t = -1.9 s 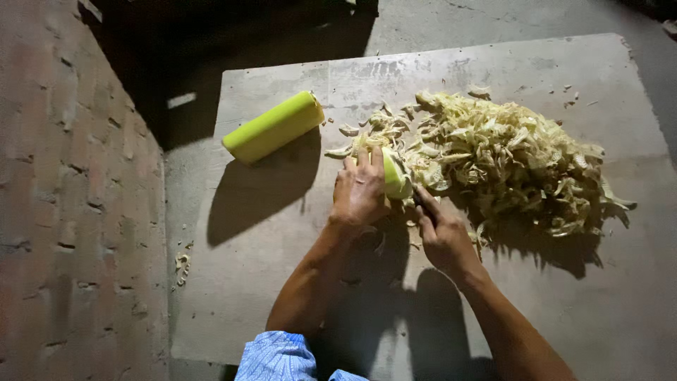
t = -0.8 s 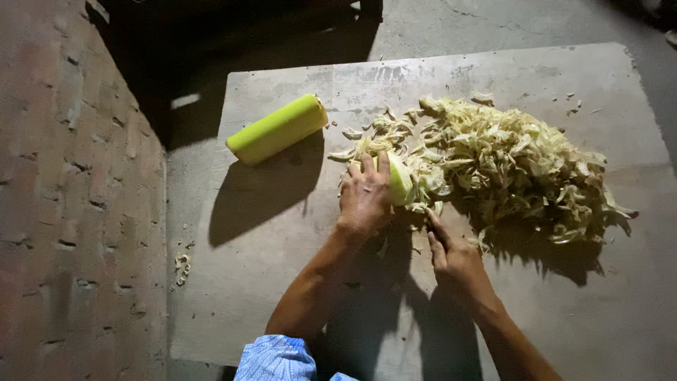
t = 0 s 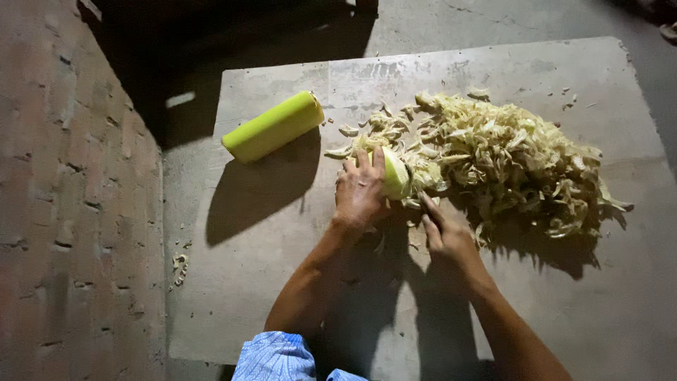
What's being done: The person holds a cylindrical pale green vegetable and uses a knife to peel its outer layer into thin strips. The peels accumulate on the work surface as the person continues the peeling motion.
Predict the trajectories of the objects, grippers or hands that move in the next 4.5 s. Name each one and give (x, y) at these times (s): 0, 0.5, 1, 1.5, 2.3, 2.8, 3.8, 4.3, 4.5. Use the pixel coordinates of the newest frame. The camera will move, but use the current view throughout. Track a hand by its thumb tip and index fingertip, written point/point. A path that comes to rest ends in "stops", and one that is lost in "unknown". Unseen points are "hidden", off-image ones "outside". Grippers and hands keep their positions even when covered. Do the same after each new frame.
dark-handled knife: (418, 194) (422, 206) (420, 190) (414, 204) (413, 197) (415, 206) (410, 190) (415, 198) (409, 182)
left hand: (383, 208)/(374, 148) (380, 202)/(371, 146) (379, 206)/(373, 145) (380, 208)/(372, 147) (376, 204)/(373, 148) (380, 204)/(372, 145) (373, 196)/(370, 144) (363, 178)/(371, 140) (375, 199)/(369, 146)
right hand: (426, 219)/(425, 202) (433, 237)/(432, 216) (425, 209)/(425, 184) (424, 236)/(419, 209) (421, 223)/(416, 199) (424, 236)/(422, 210) (415, 210)/(417, 185) (422, 226)/(422, 203) (415, 202)/(413, 181)

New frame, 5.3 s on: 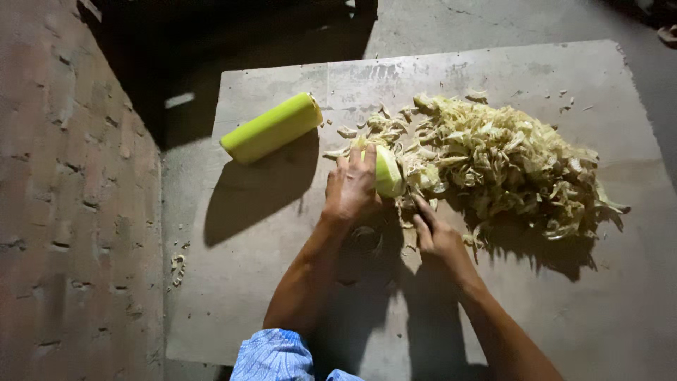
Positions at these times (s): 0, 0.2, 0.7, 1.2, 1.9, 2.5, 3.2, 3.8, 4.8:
dark-handled knife: (410, 194) (412, 197) (415, 206) (411, 187) (407, 210) (397, 191) (399, 193) (400, 183) (415, 178)
left hand: (370, 200)/(365, 148) (370, 189)/(368, 143) (369, 182)/(368, 143) (372, 200)/(370, 146) (366, 186)/(371, 140) (362, 192)/(370, 146) (376, 202)/(372, 144) (379, 204)/(372, 146) (392, 209)/(373, 153)
right hand: (418, 218)/(416, 195) (422, 229)/(420, 205) (427, 239)/(426, 217) (416, 200)/(421, 183) (417, 235)/(413, 212) (410, 218)/(406, 193) (411, 221)/(409, 196) (410, 206)/(408, 183) (419, 192)/(419, 176)

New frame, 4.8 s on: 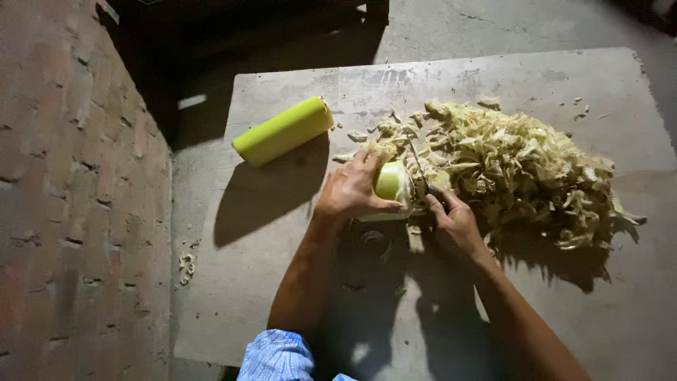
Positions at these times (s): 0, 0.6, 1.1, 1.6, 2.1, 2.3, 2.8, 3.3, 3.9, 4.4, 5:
dark-handled knife: (425, 183) (431, 209) (424, 218) (420, 217) (402, 184) (410, 194) (404, 182) (411, 189) (415, 189) (426, 200) (432, 198)
left hand: (402, 214)/(384, 157) (381, 211)/(384, 147) (398, 221)/(384, 166) (394, 204)/(383, 158) (391, 190)/(384, 159) (402, 204)/(384, 161) (398, 203)/(382, 164) (382, 191)/(387, 158) (402, 201)/(387, 157) (397, 205)/(389, 155) (395, 206)/(388, 152)
right hand: (428, 198)/(429, 182) (438, 238)/(439, 212) (439, 254)/(432, 223) (435, 252)/(431, 224) (418, 217)/(413, 190) (424, 224)/(422, 199) (422, 212)/(416, 186) (430, 222)/(426, 190) (435, 221)/(424, 186) (441, 225)/(434, 196) (443, 222)/(438, 201)

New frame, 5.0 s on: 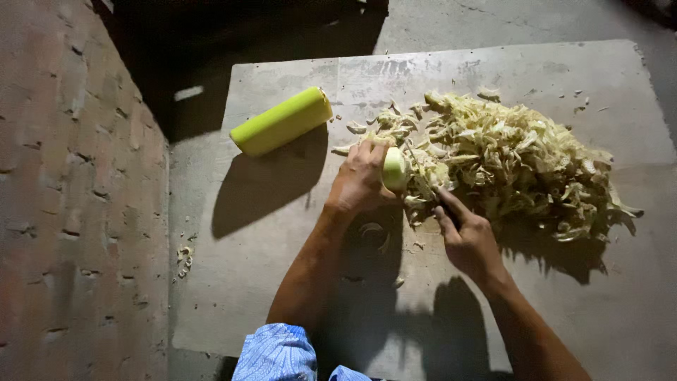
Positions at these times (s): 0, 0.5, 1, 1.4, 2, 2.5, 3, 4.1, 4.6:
dark-handled knife: (431, 189) (424, 207) (405, 182) (417, 201) (413, 190) (406, 177) (417, 192) (417, 187) (408, 174)
left hand: (394, 198)/(387, 144) (397, 196)/(387, 142) (391, 186)/(388, 169) (393, 192)/(384, 146) (400, 194)/(381, 147) (383, 177)/(379, 163) (401, 199)/(382, 151) (394, 196)/(382, 155) (395, 198)/(381, 160)
right hand: (442, 214)/(437, 193) (436, 240)/(431, 213) (425, 214)/(416, 186) (428, 234)/(426, 206) (431, 223)/(423, 194) (424, 213)/(418, 180) (437, 222)/(427, 189) (431, 215)/(424, 187) (425, 206)/(418, 173)

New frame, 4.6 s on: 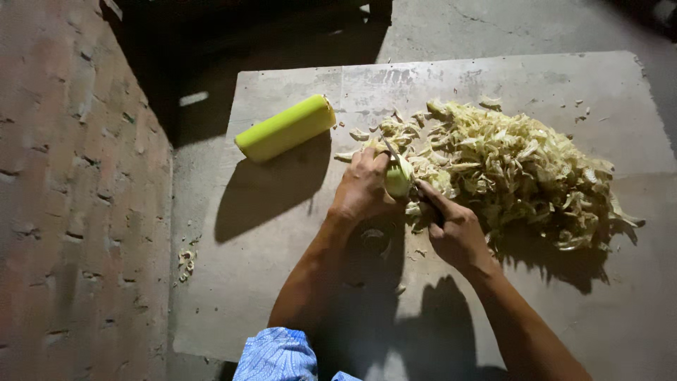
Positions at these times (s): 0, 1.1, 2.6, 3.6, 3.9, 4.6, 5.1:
dark-handled knife: (409, 180) (423, 197) (419, 182) (421, 212) (412, 189) stops
left hand: (397, 203)/(383, 165) (389, 203)/(390, 153) (399, 205)/(386, 155) (394, 162)/(386, 151) (393, 164)/(386, 153) (391, 158)/(386, 153) (390, 159)/(386, 153)
right hand: (426, 212)/(420, 178) (440, 227)/(433, 197) (431, 202)/(426, 185) (427, 241)/(427, 215) (419, 216)/(420, 193) (420, 214)/(423, 188) (424, 220)/(424, 196)

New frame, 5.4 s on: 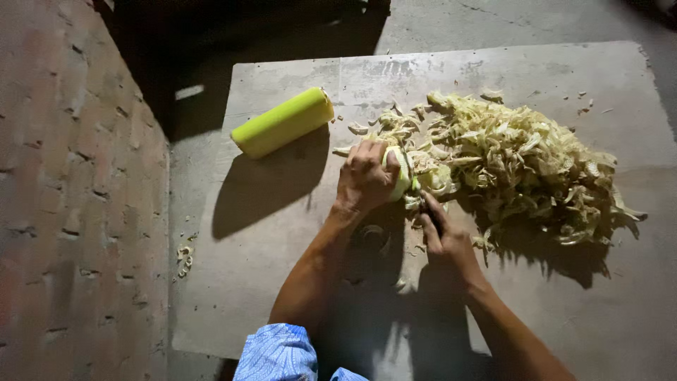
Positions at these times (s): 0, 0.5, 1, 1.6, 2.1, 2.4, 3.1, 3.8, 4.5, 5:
dark-handled knife: (417, 190) (415, 182) (418, 182) (423, 194) (424, 208) (418, 215) (419, 208) (421, 208) (420, 209) (416, 192)
right hand: (423, 219)/(424, 192) (422, 204)/(423, 181) (423, 202)/(425, 180) (428, 218)/(428, 194) (429, 237)/(428, 211) (424, 243)/(425, 216) (423, 232)/(424, 205) (424, 232)/(426, 207) (425, 236)/(426, 212) (420, 220)/(425, 194)

